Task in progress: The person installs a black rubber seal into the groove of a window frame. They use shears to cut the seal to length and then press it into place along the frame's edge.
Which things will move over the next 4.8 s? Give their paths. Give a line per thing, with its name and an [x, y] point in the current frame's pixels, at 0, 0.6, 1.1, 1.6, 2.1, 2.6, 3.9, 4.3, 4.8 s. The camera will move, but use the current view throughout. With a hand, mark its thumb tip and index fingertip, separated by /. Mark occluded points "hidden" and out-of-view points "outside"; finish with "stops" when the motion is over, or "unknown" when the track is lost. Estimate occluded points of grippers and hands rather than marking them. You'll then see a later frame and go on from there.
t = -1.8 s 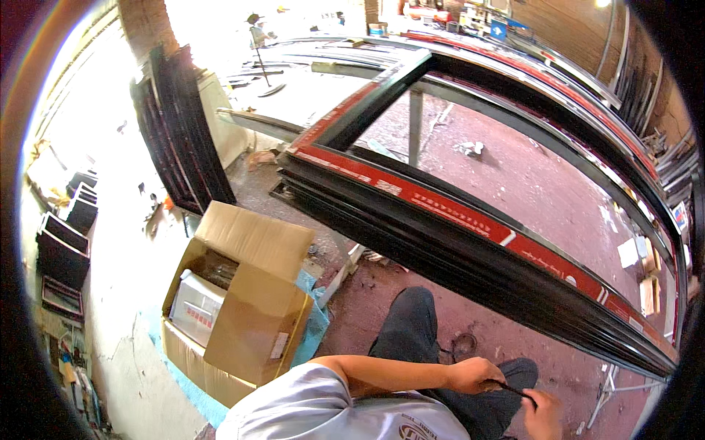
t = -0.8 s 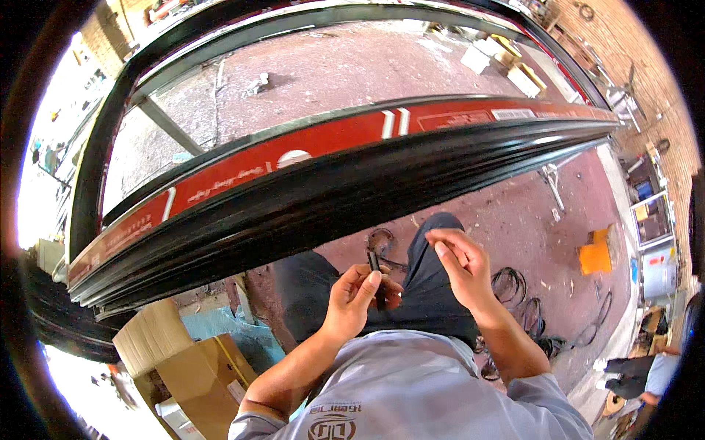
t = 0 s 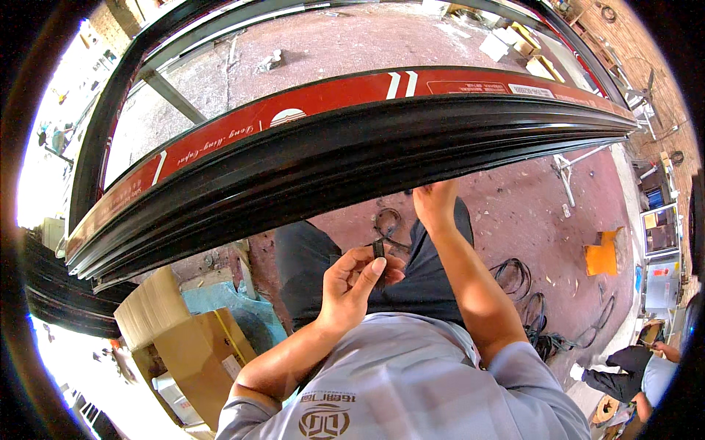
black rubber seal strip: [379, 250] [374, 258] [384, 261] [389, 261] [383, 254] [384, 254] [377, 288] [393, 277] [398, 276]
dark-handled shears: hidden [425, 230] [437, 243] [433, 246] [434, 248] [431, 250] [433, 276] [438, 277] [444, 276]
left hand: [378, 263]/[385, 251] [374, 270]/[382, 248] [383, 269]/[390, 249] [386, 271]/[393, 255] [368, 250]/[373, 239] [363, 246]/[366, 249] [372, 293]/[377, 279] [393, 288]/[390, 268] [398, 285]/[396, 264]
right hand: [413, 171]/[420, 163] [407, 221]/[418, 228] [416, 247]/[424, 255] [412, 255]/[421, 262] [412, 257]/[422, 264] [409, 259]/[419, 266] [421, 306]/[422, 302] [427, 303]/[425, 301] [428, 304]/[431, 302]

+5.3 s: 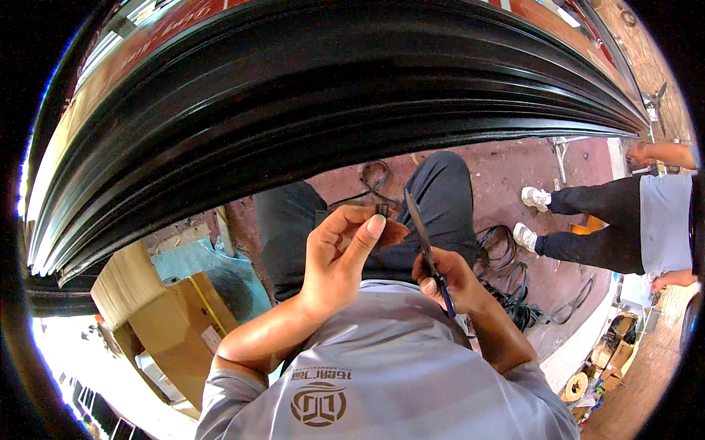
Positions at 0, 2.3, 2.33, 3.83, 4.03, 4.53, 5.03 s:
black rubber seal strip: [381, 211] [369, 241] [369, 241] [368, 237] [368, 238] [384, 187] [420, 198]
dark-handled shears: [428, 255] [416, 263] [416, 263] [414, 266] [417, 264] [417, 191] hidden
left hand: [376, 221]/[386, 219] [366, 226]/[361, 231] [366, 226]/[361, 231] [365, 233]/[358, 232] [359, 231]/[357, 231] [376, 183]/[387, 187] [412, 199]/[417, 204]
right hand: [415, 287]/[422, 280] [423, 293]/[434, 295] [423, 292]/[435, 296] [416, 297]/[426, 299] [416, 288]/[426, 295] [410, 191]/[415, 187] [413, 136]/[414, 121]

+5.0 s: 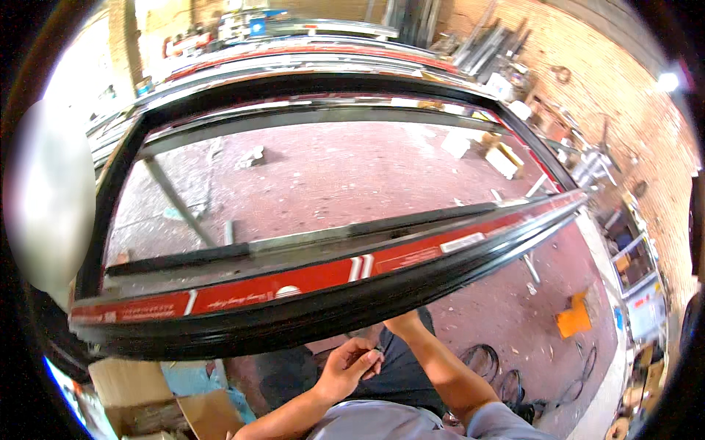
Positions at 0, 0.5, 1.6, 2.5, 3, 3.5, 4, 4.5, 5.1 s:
black rubber seal strip: [378, 350] [365, 360] [194, 357] [172, 334] [180, 335] [182, 336] [184, 334] [180, 333] [175, 332]
left hand: [372, 351]/[377, 353] [362, 357]/[362, 345] [222, 358]/[239, 342] [211, 352]/[236, 348] [207, 348]/[233, 344] [216, 346]/[240, 343] [219, 345]/[246, 342] [216, 345]/[245, 341] [207, 337]/[240, 340]
right hand: [376, 303]/[376, 293] [378, 363]/[372, 353] [99, 328]/[107, 315] [90, 297]/[90, 268] [89, 300]/[91, 268] [85, 307]/[89, 259] [86, 300]/[90, 252] [83, 300]/[91, 246] [85, 303]/[109, 278]

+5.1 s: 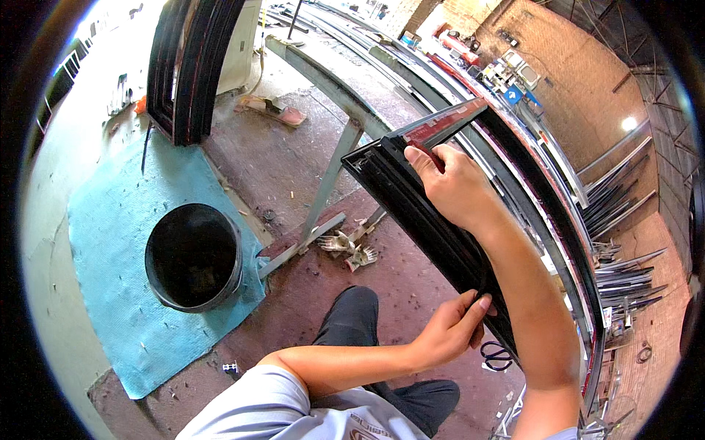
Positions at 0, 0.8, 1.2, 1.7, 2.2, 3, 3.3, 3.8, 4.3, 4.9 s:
black rubber seal strip: [483, 275] [487, 276] [491, 280] [506, 283] [505, 294] [532, 373] [533, 369] [536, 366] stops
left hand: [487, 297]/[491, 317] [493, 296]/[498, 313] [497, 292]/[505, 311] [517, 292]/[525, 299] [520, 301]/[528, 305] [509, 398]/[502, 391] [518, 386]/[510, 380] [523, 384]/[513, 381] [531, 377]/[522, 377] [537, 375]/[527, 382]
right hand: [413, 150]/[431, 166] [421, 159]/[438, 175] [429, 171]/[441, 186] [434, 182]/[449, 195] [448, 198]/[466, 194] [459, 210]/[475, 214] [467, 220]/[480, 220] [480, 234]/[484, 235] [489, 249]/[493, 248] [495, 262]/[500, 260]

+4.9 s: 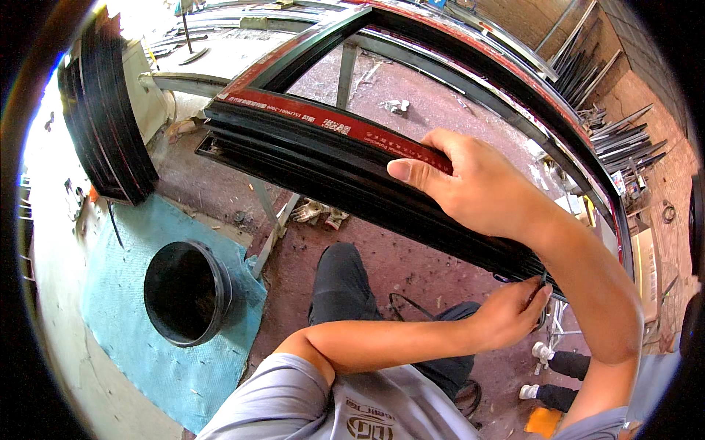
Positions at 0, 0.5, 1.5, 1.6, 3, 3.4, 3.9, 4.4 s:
black rubber seal strip: [541, 283] [543, 275] [522, 302] [521, 303] [541, 305] [544, 305] [548, 299] [550, 303]
left hand: [548, 291]/[540, 300] [550, 283]/[545, 296] [536, 284]/[536, 282] [535, 283]/[534, 280] [543, 283]/[540, 287] [544, 289]/[542, 282] [545, 298]/[544, 276] [547, 309]/[548, 278]
right hand: [396, 171]/[425, 162] [413, 176]/[442, 167] [439, 202]/[460, 197] [437, 199]/[457, 194] [486, 225]/[497, 205] [496, 231]/[508, 216] [509, 239]/[517, 218] [523, 245]/[530, 219]

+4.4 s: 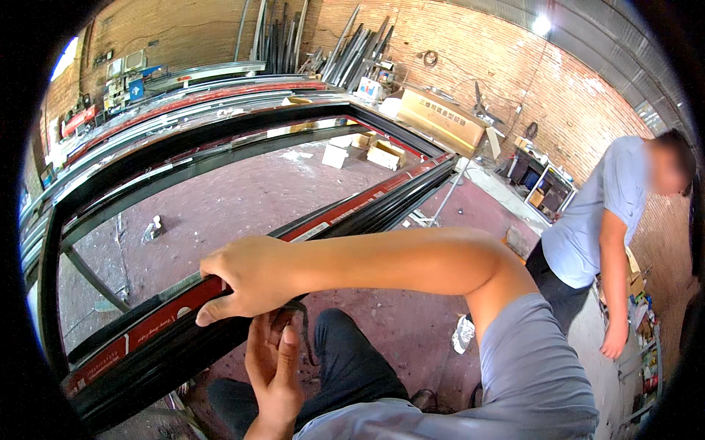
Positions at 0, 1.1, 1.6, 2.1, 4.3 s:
black rubber seal strip: [300, 313] [253, 319] [253, 308] [340, 353] [551, 259]
left hand: [291, 330]/[276, 298] [206, 353]/[194, 335] [224, 313]/[196, 309] [210, 324]/[181, 313] [58, 268]/[56, 261]
right hand: [208, 322]/[216, 277] [261, 308]/[273, 267] [270, 322]/[272, 268] [381, 283]/[339, 258] [565, 73]/[563, 70]

